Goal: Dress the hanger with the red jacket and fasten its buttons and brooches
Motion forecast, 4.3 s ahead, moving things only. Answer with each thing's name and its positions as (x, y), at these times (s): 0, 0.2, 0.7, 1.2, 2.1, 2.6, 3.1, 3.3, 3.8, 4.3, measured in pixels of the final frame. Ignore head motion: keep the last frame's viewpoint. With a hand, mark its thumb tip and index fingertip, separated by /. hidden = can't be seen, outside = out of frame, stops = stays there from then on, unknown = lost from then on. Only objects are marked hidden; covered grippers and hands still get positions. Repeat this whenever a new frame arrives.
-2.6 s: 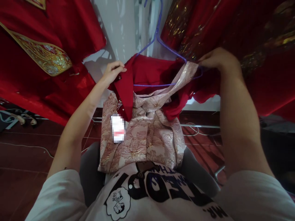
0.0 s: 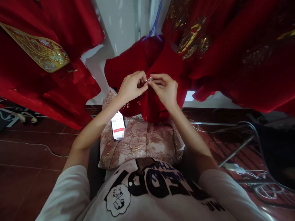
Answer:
left hand: (145, 85)/(146, 84) (145, 86)/(146, 85) (145, 87)/(147, 86) (145, 86)/(147, 87) (124, 93)/(128, 92) (128, 97)/(131, 92) (130, 98)/(133, 90) (128, 95)/(131, 90) stops
right hand: (148, 82)/(149, 77) (147, 83)/(148, 77) (147, 83)/(148, 78) (147, 85)/(148, 80) (154, 100)/(154, 76) (163, 94)/(157, 84) (156, 99)/(156, 89) (145, 103)/(146, 95) (134, 97)/(134, 87) (133, 94)/(131, 86)

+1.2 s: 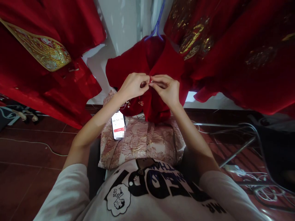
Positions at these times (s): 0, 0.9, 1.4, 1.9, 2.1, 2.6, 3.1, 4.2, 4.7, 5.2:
left hand: (146, 86)/(148, 87) (125, 93)/(129, 91) (129, 97)/(131, 92) (131, 97)/(134, 90) (129, 95)/(132, 90) (129, 95)/(132, 90) (129, 94)/(130, 90) (128, 108)/(132, 106) (130, 109)/(133, 108) (131, 108)/(133, 108)
right hand: (149, 84)/(149, 79) (155, 100)/(155, 76) (164, 94)/(158, 84) (157, 99)/(158, 89) (146, 102)/(147, 94) (135, 96)/(135, 87) (134, 93)/(133, 85) (143, 108)/(142, 107) (140, 110)/(142, 108) (136, 107)/(136, 105)

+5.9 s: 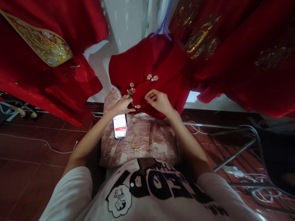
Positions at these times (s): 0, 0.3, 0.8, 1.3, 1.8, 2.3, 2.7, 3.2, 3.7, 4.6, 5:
left hand: (134, 110)/(135, 104) (136, 109)/(138, 106) (135, 107)/(134, 108) (137, 99)/(135, 92) (131, 88)/(133, 91) (132, 91)/(131, 92) (132, 88)/(134, 94) (133, 88)/(134, 94) (133, 88)/(135, 95) (140, 82)/(140, 86) (149, 70)/(150, 69)
right hand: (145, 98)/(146, 99) (157, 87)/(161, 88) (160, 85)/(164, 85) (160, 86)/(164, 86) (159, 88)/(162, 88) (156, 81)/(157, 74) (150, 80)/(151, 74) (147, 79)/(147, 77) (152, 77)/(150, 75) (153, 63)/(151, 59) (149, 60)/(159, 51)

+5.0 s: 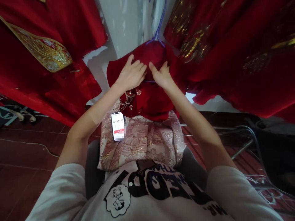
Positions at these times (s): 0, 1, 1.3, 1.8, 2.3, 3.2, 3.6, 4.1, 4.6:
red jacket with brooches: (147, 86) (154, 72) (153, 80) (151, 84) (149, 90) (153, 89) stops
pink brocade dress: (142, 136) (143, 130) stops
left hand: (145, 74)/(147, 73) (125, 71)/(124, 69) (115, 62)/(116, 70) (119, 66)/(117, 67) (112, 86)/(112, 87) (136, 87)/(139, 85) (140, 89)/(142, 89) (139, 92)/(140, 92) (128, 73)/(128, 77)
right hand: (146, 65)/(155, 56) (171, 77)/(184, 75) (182, 65)/(182, 70) (193, 72)/(183, 75) (186, 90)/(187, 90) (199, 80)/(198, 76) (204, 83)/(203, 79) (206, 77)/(204, 72) (189, 60)/(188, 63)

